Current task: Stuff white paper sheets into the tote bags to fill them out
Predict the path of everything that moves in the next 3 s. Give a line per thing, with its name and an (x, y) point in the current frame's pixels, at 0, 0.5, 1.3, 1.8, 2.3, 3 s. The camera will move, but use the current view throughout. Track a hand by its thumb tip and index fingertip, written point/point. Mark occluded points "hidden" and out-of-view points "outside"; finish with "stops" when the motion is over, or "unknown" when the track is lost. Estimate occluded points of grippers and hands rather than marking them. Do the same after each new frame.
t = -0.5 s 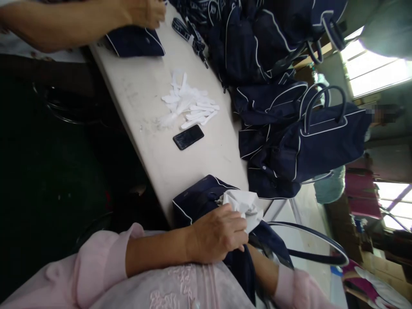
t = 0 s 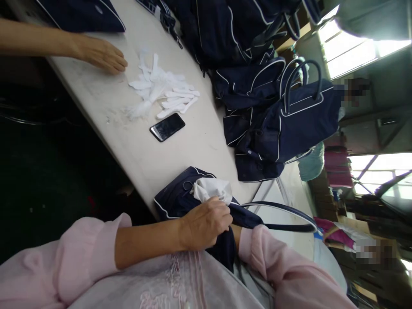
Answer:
navy tote bag with white piping: (206, 219) (225, 227) (222, 226) (231, 233) (224, 225) (269, 265)
crumpled white paper: (214, 191) (227, 219) (248, 265) (246, 260) (243, 255) (282, 277)
left hand: (228, 223)/(224, 229) (229, 232)/(220, 233) (228, 244)/(220, 250) (233, 243)/(220, 247) (230, 179)/(244, 171) (257, 249)/(257, 253)

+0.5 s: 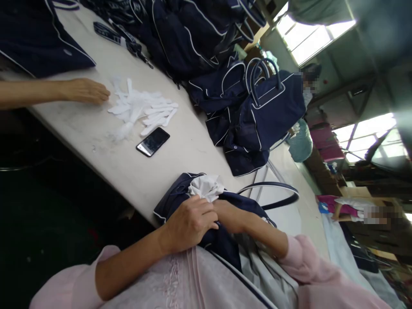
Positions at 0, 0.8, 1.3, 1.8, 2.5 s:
navy tote bag with white piping: (216, 219) (212, 218) (222, 222) (222, 219) (263, 243)
crumpled white paper: (220, 213) (247, 249) (245, 246) (243, 242) (280, 252)
left hand: (219, 222)/(213, 225) (220, 232)/(214, 240) (224, 230)/(214, 237) (217, 176)/(228, 166) (254, 234)/(256, 238)

